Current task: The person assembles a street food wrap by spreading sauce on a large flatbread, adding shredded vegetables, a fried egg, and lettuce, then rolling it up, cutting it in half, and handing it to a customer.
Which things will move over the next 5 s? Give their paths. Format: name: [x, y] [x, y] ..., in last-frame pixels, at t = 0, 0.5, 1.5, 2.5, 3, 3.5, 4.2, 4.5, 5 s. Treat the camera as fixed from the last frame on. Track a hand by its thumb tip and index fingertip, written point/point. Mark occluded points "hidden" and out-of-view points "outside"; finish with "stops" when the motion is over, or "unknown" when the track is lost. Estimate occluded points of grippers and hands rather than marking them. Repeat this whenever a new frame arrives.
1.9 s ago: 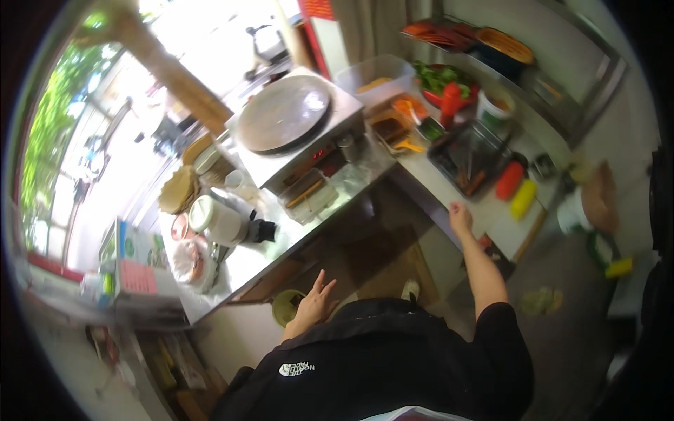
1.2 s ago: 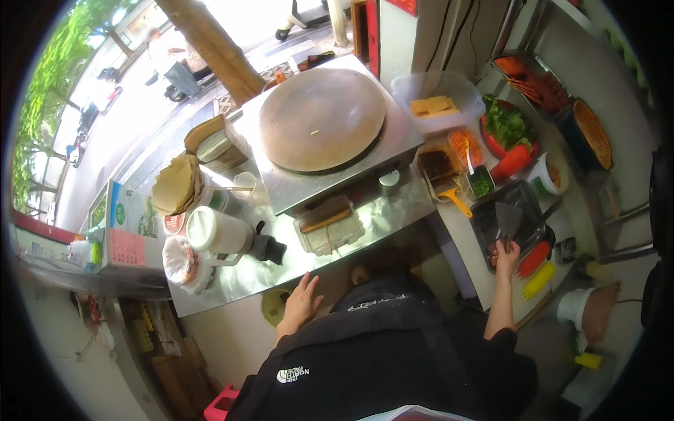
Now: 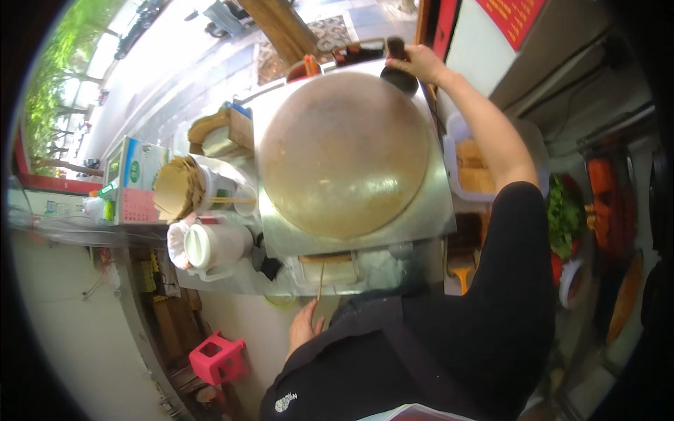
metal scraper with wooden handle: [398, 67] [452, 199] [300, 281] [323, 280] [451, 116] [389, 166] [445, 96] [368, 95] [387, 60]
left hand: [322, 321]/[315, 303] [303, 286]/[287, 274] [301, 296]/[298, 287] [300, 305]/[301, 297] [299, 300]/[301, 292] [298, 297]/[300, 289] [294, 298]/[295, 291] [300, 296]/[301, 289] [302, 291]/[302, 285]
right hand: [389, 66]/[393, 59] [455, 181]/[460, 178] [302, 272]/[297, 266] [335, 287]/[324, 285] [450, 96]/[463, 95] [387, 149]/[393, 146] [449, 76]/[463, 80] [365, 81]/[379, 79] [382, 40]/[395, 40]

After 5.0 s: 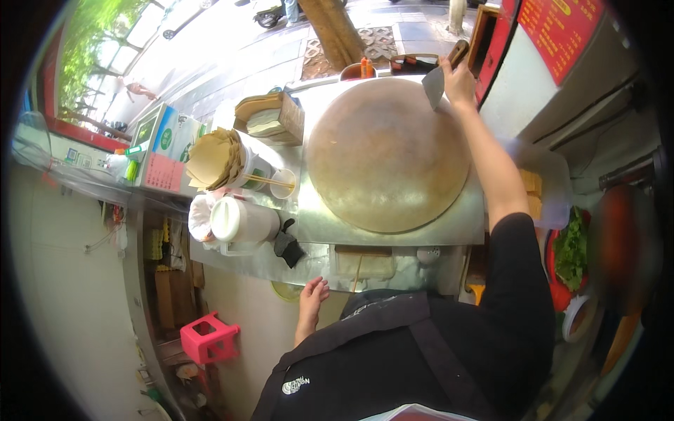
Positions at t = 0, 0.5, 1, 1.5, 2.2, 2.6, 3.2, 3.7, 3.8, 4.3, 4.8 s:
metal scraper with wooden handle: [442, 76] [332, 85] [355, 141] [365, 187] [485, 148] [343, 167] [523, 183] [402, 246] [374, 239] [319, 259] [478, 219]
left hand: [321, 283]/[322, 277] [322, 278]/[321, 272] [327, 285]/[327, 280] [328, 287]/[328, 281] [325, 290]/[326, 283] [320, 294]/[324, 286] [318, 299]/[321, 292] [318, 290]/[322, 281] [318, 294]/[322, 286] [314, 304]/[318, 296] [322, 293]/[326, 284]
right hand: [440, 56]/[450, 59] [323, 73]/[334, 59] [347, 124]/[351, 119] [357, 165]/[354, 155] [483, 130]/[486, 134] [333, 164]/[351, 148] [518, 172]/[527, 173] [402, 231]/[415, 221] [370, 231]/[381, 220] [327, 257]/[316, 256] [471, 212]/[483, 205]

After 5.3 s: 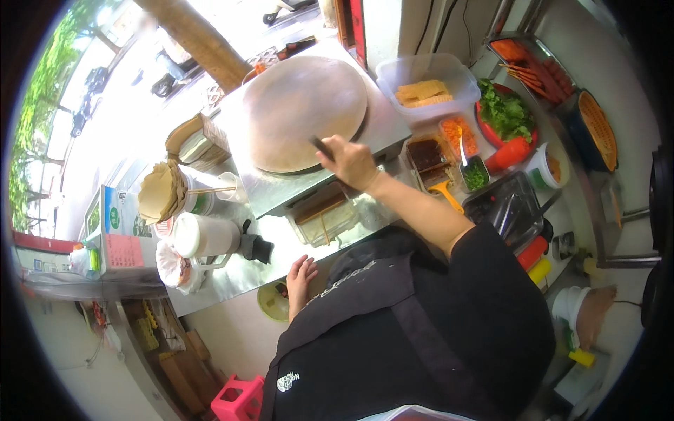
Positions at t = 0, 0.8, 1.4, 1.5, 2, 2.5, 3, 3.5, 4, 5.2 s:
metal scraper with wooden handle: [322, 153] [329, 33] [342, 51] [352, 53] [385, 112] [322, 194] [343, 201] [365, 211] [337, 270] [351, 264]
green cleaning cloth: hidden hidden hidden hidden hidden hidden hidden hidden [501, 386] [448, 317]
left hand: [305, 261]/[306, 255] [305, 264]/[304, 260] [309, 248]/[306, 246] [306, 243]/[304, 240] [281, 272]/[282, 265] [270, 271]/[272, 263] [274, 270]/[275, 262] [295, 263]/[300, 255] [328, 244]/[339, 243] [357, 279]/[359, 275]
right hand: [322, 151]/[329, 143] [325, 36]/[327, 29] [343, 54]/[340, 48] [353, 57]/[351, 50] [383, 116]/[385, 108] [318, 199]/[318, 190] [351, 187]/[352, 185] [384, 207]/[381, 205] [361, 288]/[365, 271] [415, 269]/[415, 247]

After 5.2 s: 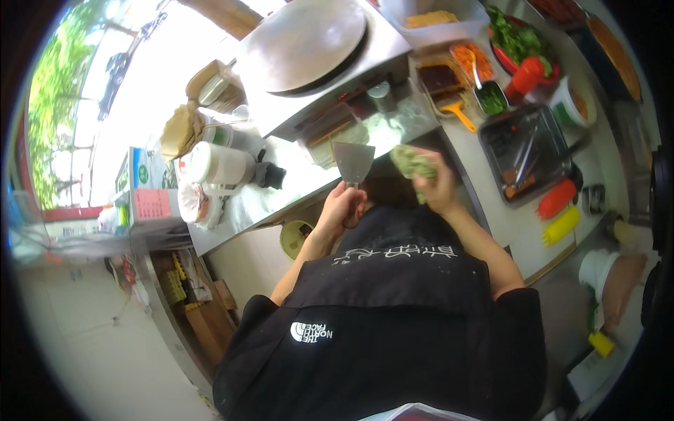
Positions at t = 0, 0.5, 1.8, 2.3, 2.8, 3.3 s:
metal scraper with wooden handle: [353, 174] [322, 169] [335, 143] [474, 141] hidden hidden
green cleaning cloth: [415, 167] [280, 124] [331, 74] [538, 149] outside [332, 3]
left hand: [358, 190]/[361, 187] [322, 189]/[325, 182] [327, 154]/[335, 161] [465, 152]/[465, 150] [465, 149]/[472, 143] [355, 174]/[358, 159]
right hand: [418, 177]/[419, 153] [318, 129]/[315, 118] [391, 104]/[367, 99] [539, 174]/[530, 169] [481, 79]/[483, 62] [378, 51]/[374, 36]

